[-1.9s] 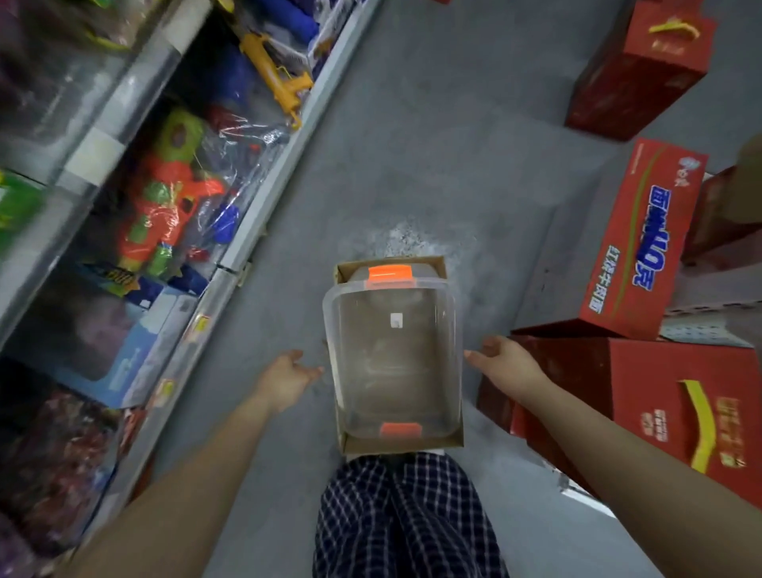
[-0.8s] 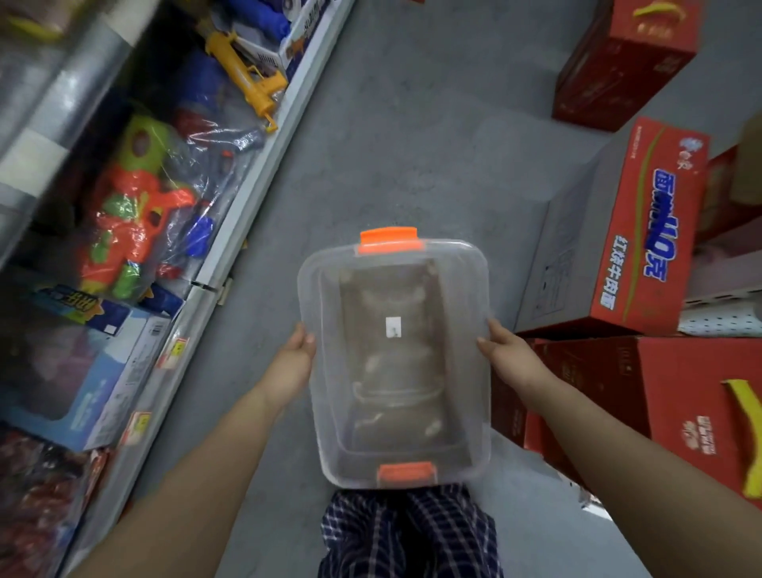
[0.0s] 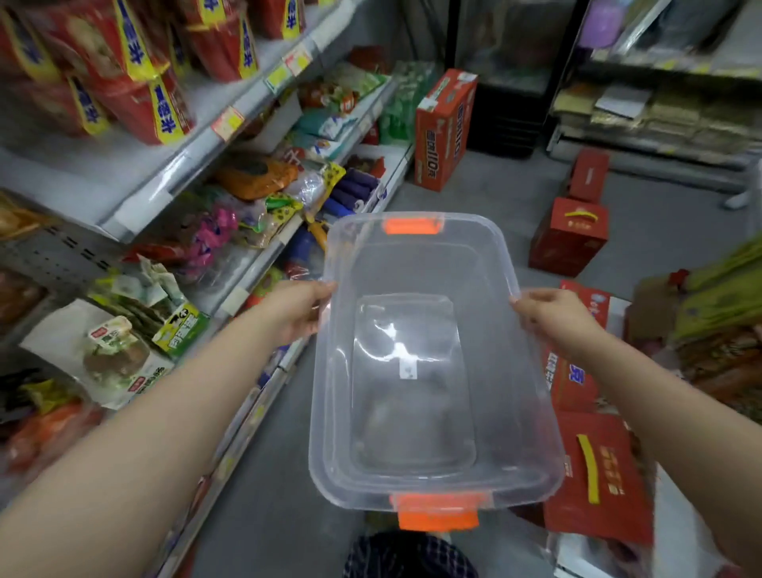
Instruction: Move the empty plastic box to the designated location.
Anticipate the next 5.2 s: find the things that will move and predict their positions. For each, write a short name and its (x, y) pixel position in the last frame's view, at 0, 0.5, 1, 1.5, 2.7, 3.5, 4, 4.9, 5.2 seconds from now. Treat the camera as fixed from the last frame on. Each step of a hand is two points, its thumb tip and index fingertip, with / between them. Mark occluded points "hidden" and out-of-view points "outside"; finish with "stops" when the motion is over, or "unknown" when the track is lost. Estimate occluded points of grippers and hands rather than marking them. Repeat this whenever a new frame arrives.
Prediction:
clear plastic box with orange latches: (426, 364) (488, 331) (551, 367) outside hidden hidden hidden hidden hidden
left hand: (336, 292)/(338, 294) (369, 203)/(363, 217) (448, 195)/(452, 174) (558, 384)/(574, 364) unknown
right hand: (510, 302)/(503, 305) (629, 265)/(607, 246) outside outside unknown

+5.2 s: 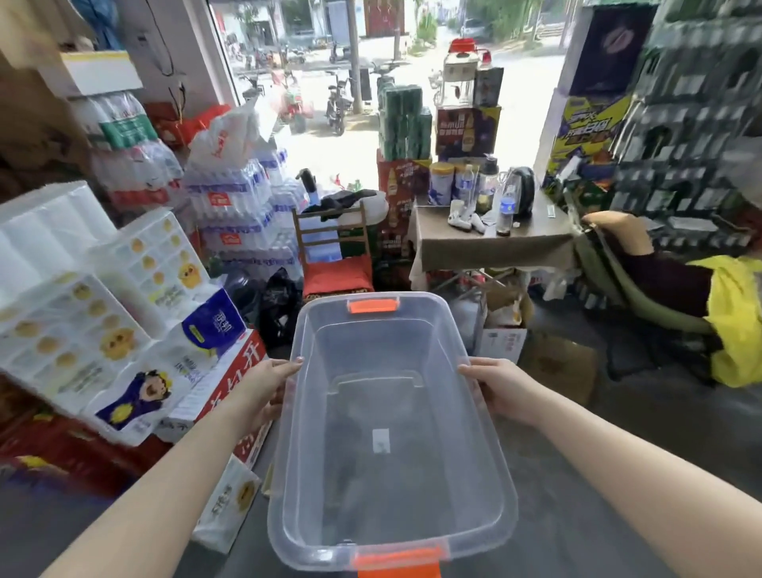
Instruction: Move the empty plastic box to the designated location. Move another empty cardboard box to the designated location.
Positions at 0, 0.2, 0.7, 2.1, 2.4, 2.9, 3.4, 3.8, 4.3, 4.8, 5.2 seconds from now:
clear plastic box with orange latches: (386, 429) (365, 384) (311, 356) (314, 422) (314, 422) (314, 422) (314, 422) (314, 422) hidden hidden hidden
left hand: (305, 360)/(307, 370) (298, 342)/(296, 343) (271, 326)/(267, 328) (297, 397)/(285, 401) (299, 376)/(287, 378) (309, 328)/(301, 320) (352, 282)/(361, 265) (462, 323)/(493, 299) unknown
right hand: (458, 370)/(449, 366) (428, 343)/(419, 338) (366, 338)/(360, 335) (339, 408)/(355, 407) (336, 381)/(351, 377) (332, 330)/(354, 321) (357, 287)/(392, 274) (476, 356)/(551, 356) unknown

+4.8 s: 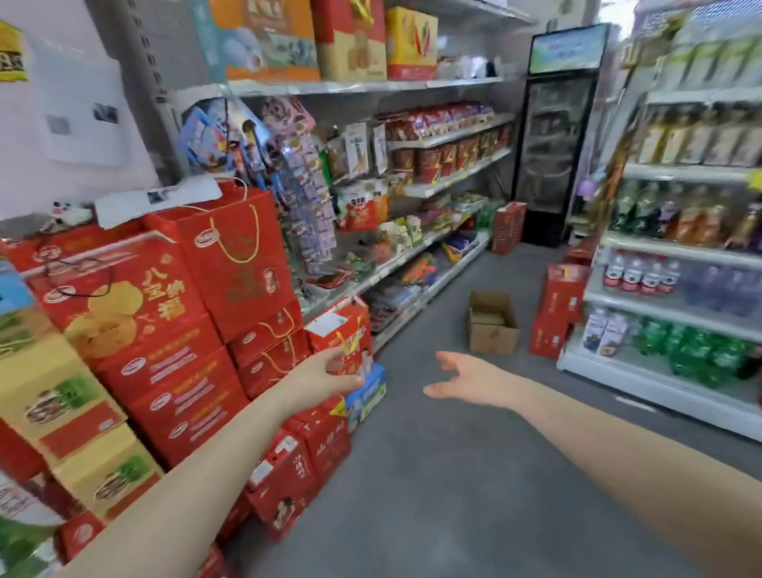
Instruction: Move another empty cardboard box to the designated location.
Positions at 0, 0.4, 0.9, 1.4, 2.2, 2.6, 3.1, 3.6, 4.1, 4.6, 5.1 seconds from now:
open brown cardboard box with torn edge: (492, 323) (492, 323) (492, 323) (492, 323) (492, 323) (492, 323) (492, 323) (492, 323) (490, 325) (490, 311) (499, 259)
left hand: (365, 377)/(346, 344) (413, 290)/(406, 271) (464, 252)/(462, 241) (487, 224)/(479, 220) (491, 209)/(484, 210) (491, 217)/(482, 220) (483, 256)/(473, 257) (472, 300)/(463, 302) (471, 314)/(469, 313) (467, 302)/(466, 300) (474, 247)/(473, 245)
right hand: (421, 392)/(437, 350) (450, 310)/(472, 290) (491, 268)/(514, 261) (518, 229)/(530, 226) (516, 210)/(525, 214) (518, 220)/(525, 224) (514, 256)/(522, 267) (507, 297)/(516, 300) (510, 314)/(516, 313) (515, 301)/(514, 300) (526, 248)/(525, 248)

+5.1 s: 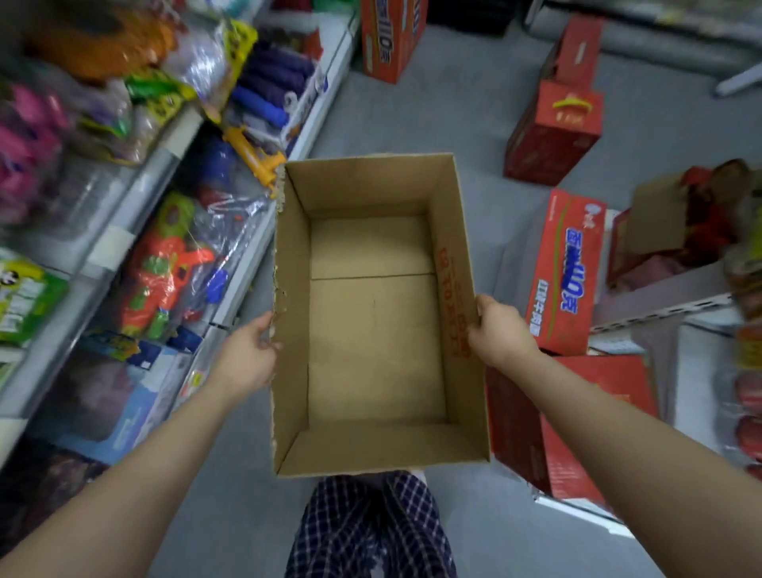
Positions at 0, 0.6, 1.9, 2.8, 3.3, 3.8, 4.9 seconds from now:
open brown cardboard box with torn edge: (377, 319) (419, 215) outside hidden hidden hidden hidden
left hand: (272, 345)/(268, 308) (226, 142)/(238, 74) unknown
right hand: (476, 324)/(470, 308) (651, 276)/(658, 202) unknown

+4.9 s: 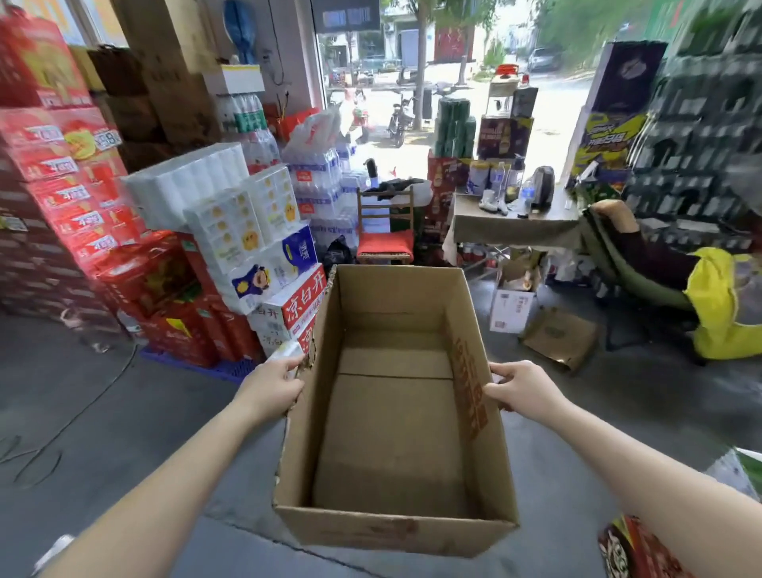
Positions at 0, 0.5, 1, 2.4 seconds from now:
open brown cardboard box with torn edge: (395, 408) (355, 321) (399, 300) (436, 348)
left hand: (297, 383)/(310, 353) (294, 304)/(301, 289) (359, 277)/(365, 273) (401, 343)/(400, 339)
right hand: (488, 391)/(470, 374) (418, 315)/(411, 306) (449, 307)/(453, 302) (468, 352)/(467, 346)

